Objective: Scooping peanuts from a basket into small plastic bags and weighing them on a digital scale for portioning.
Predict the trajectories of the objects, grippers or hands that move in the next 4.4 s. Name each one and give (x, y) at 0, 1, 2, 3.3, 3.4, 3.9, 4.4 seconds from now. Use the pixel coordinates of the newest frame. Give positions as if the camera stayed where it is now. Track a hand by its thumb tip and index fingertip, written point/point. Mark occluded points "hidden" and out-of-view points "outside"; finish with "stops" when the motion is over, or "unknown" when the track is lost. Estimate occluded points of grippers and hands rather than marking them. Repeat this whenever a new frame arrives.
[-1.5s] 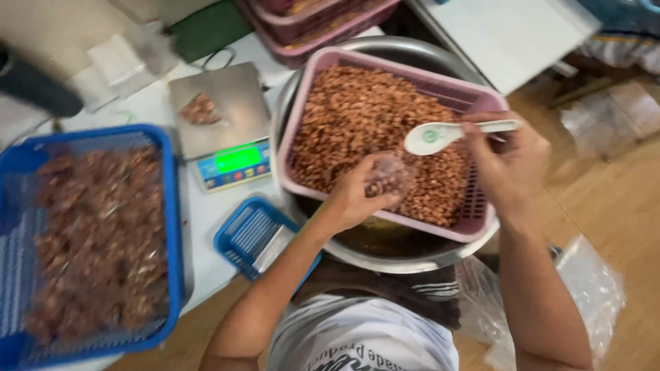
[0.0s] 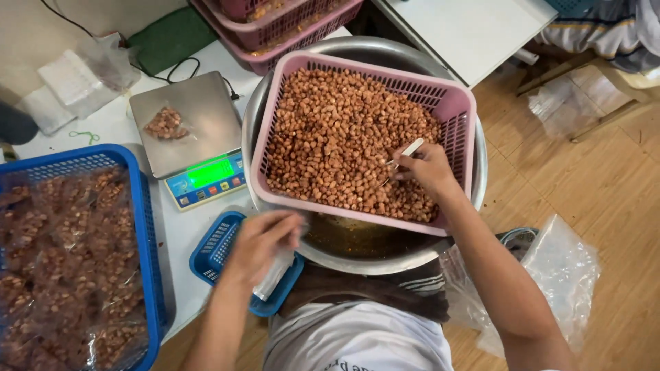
white plastic soup spoon: (400, 160) (440, 122) (389, 171) (401, 139) (403, 139) (432, 155) (426, 131)
small clear peanut bag: (167, 125) (167, 125) (194, 152) (347, 193) (348, 191) hidden hidden
small clear peanut bag: (293, 227) (377, 173) (214, 116) stops
left hand: (292, 219)/(299, 216) (380, 166)/(382, 162) (169, 142)/(179, 139) (355, 211)/(348, 172) (356, 206)/(355, 171) outside (263, 256)/(233, 251)
right hand: (393, 157)/(393, 154) (449, 114)/(451, 115) (398, 165)/(394, 158) (409, 129)/(411, 123) (411, 128)/(411, 122) (442, 144)/(443, 138) (437, 131)/(436, 122)

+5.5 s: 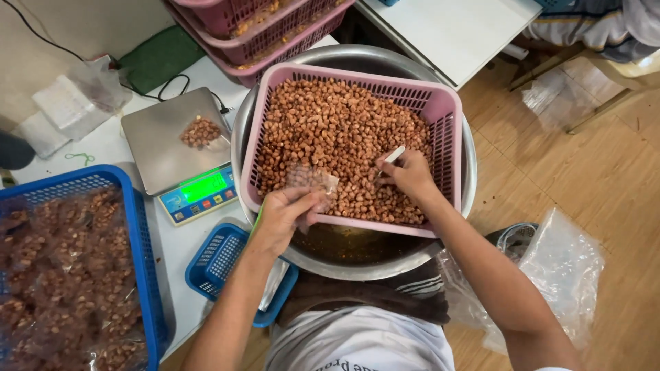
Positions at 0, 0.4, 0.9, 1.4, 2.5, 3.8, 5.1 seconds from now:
white plastic soup spoon: (389, 161) (389, 132) (410, 122) (401, 156) (326, 191) (428, 174) (391, 135)
small clear peanut bag: (203, 133) (203, 133) (203, 133) (203, 133) (327, 211) outside hidden
small clear peanut bag: (312, 189) (336, 179) (367, 167) (183, 127) (163, 146) stops
left hand: (318, 197)/(319, 194) (348, 191)/(341, 177) (374, 186)/(371, 158) (202, 113)/(195, 109) (342, 226)/(324, 174) outside/(1, 348) (340, 188)/(337, 180)
right hand: (379, 164)/(377, 163) (393, 132)/(392, 125) (417, 117)/(413, 119) (406, 149)/(403, 145) (336, 207)/(332, 195) (400, 165)/(397, 161) (397, 129)/(398, 121)

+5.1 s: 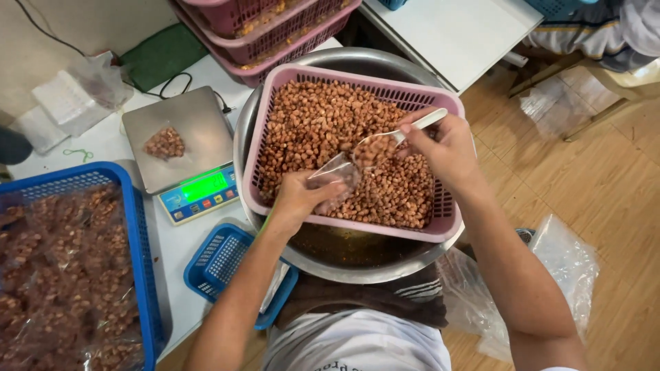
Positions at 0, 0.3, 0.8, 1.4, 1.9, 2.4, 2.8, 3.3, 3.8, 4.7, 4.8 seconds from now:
white plastic soup spoon: (395, 137) (387, 141) (411, 127) (421, 132) (402, 160) (324, 164) (307, 189) (339, 163) (400, 153) (394, 163) (391, 161)
small clear peanut bag: (165, 143) (165, 143) (165, 143) (165, 143) (162, 143) (275, 198) (306, 211) (264, 237) hidden hidden hidden
small clear peanut bag: (334, 181) (360, 176) (367, 172) (303, 142) (205, 133) stops
small clear peanut bag: hidden hidden hidden hidden hidden hidden hidden hidden hidden (290, 210) (310, 199)
left hand: (343, 189)/(339, 181) (368, 186)/(364, 165) (373, 189)/(371, 158) (311, 134)/(316, 132) (175, 168)/(155, 145) (286, 221)/(258, 171) (315, 220)/(298, 172) (279, 232)/(283, 224) (122, 276)/(87, 270) (302, 212)/(305, 211) (320, 202)/(319, 199)
right hand: (401, 132)/(403, 124) (390, 137)/(385, 136) (421, 117)/(419, 111) (428, 120)/(430, 118) (407, 153)/(404, 146) (309, 170)/(305, 167) (310, 205)/(307, 186) (315, 188)/(310, 177) (408, 143)/(404, 143) (388, 160)/(388, 159) (394, 155)/(394, 153)

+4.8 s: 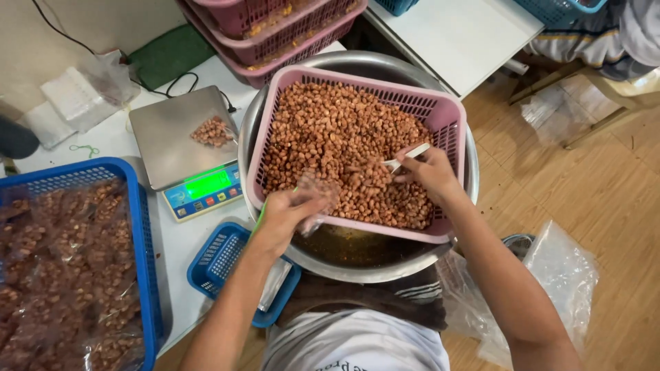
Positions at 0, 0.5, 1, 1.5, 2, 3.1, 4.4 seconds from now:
white plastic soup spoon: (395, 163) (392, 140) (415, 139) (395, 169) (397, 162) (405, 174) (391, 166)
small clear peanut bag: (315, 199) (366, 175) (341, 165) (167, 137) stops
left hand: (325, 201)/(323, 199) (377, 187)/(359, 157) (349, 168)/(351, 162) (206, 143)/(207, 128) (81, 294)/(78, 295) (251, 264)/(245, 265) (259, 219)/(266, 221)
right hand: (398, 157)/(398, 155) (392, 143)/(391, 137) (421, 133)/(422, 130) (401, 164)/(396, 158) (402, 154)/(391, 151) (373, 150)/(366, 150) (386, 163)/(387, 161)

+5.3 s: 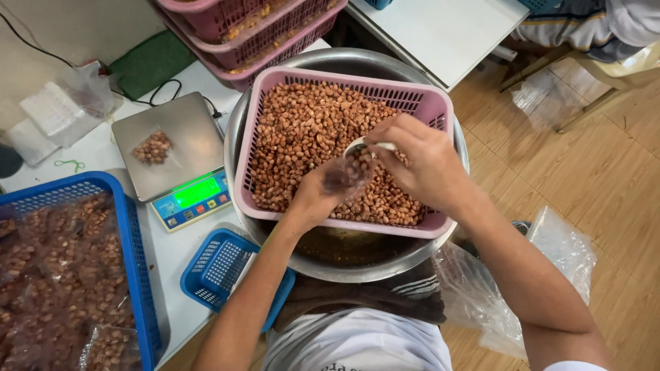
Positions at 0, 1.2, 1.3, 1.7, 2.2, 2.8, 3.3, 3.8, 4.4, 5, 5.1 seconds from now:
white plastic soup spoon: (367, 145) (380, 173) (374, 179) (372, 180) (379, 155) (371, 153) (364, 142) (399, 139) (373, 168) (394, 141) (398, 142)
small clear peanut bag: (153, 148) (147, 147) (144, 160) (92, 355) hidden hidden hidden hidden hidden hidden hidden
small clear peanut bag: (346, 177) (191, 128) (191, 128) (191, 128) (191, 128) (191, 128) (191, 128) (191, 128) (194, 126) (339, 184) (350, 182)
small clear peanut bag: hidden hidden hidden hidden hidden (295, 199) (349, 170) (274, 136) (150, 143) stops
left hand: (358, 182)/(358, 169) (158, 161)/(148, 157) (136, 160)/(132, 163) (138, 315)/(106, 320) (241, 266)/(238, 269) (312, 199)/(307, 198) (358, 181)/(355, 169) (290, 131)/(293, 131) (193, 132)/(190, 131) (337, 210)/(338, 167) (345, 211)/(347, 168)
right hand: (376, 147)/(370, 147) (386, 162)/(386, 159) (381, 172)/(378, 167) (378, 172)/(376, 170) (384, 148)/(383, 149) (380, 139)/(378, 138) (371, 142)/(364, 142) (404, 132)/(405, 128) (381, 160)/(378, 156) (406, 132)/(404, 128) (411, 133)/(410, 126)

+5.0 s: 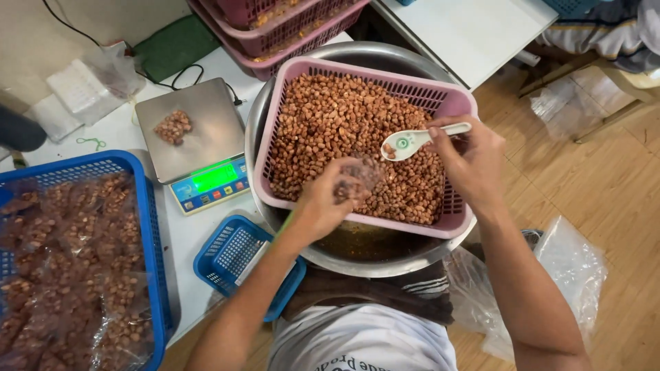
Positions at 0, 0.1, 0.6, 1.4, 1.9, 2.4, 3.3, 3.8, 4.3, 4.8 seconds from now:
white plastic soup spoon: (420, 139) (425, 141) (446, 146) (398, 155) (394, 155) (396, 134) (409, 152) (403, 162) (410, 154) (395, 158)
small clear peanut bag: (173, 127) (173, 127) (173, 127) (173, 127) (173, 127) (173, 127) (173, 127) (150, 144) hidden hidden
small clear peanut bag: hidden hidden hidden hidden (293, 227) (366, 178) (231, 104) (217, 116) stops
left hand: (356, 205)/(360, 162) (364, 206)/(368, 164) (236, 173)/(230, 159) (263, 258)/(252, 263) (286, 222)/(294, 218) (369, 178)/(367, 164) (240, 95)/(240, 91) (143, 139)/(140, 135) (200, 238)/(180, 224) (242, 250)/(250, 245)
right hand: (433, 131)/(431, 127) (439, 132)/(438, 125) (458, 133)/(462, 134) (402, 146)/(401, 145) (386, 152)/(386, 151) (400, 134)/(399, 131) (416, 143)/(415, 139) (408, 154)/(410, 150) (424, 143)/(424, 147) (401, 149)/(398, 149)

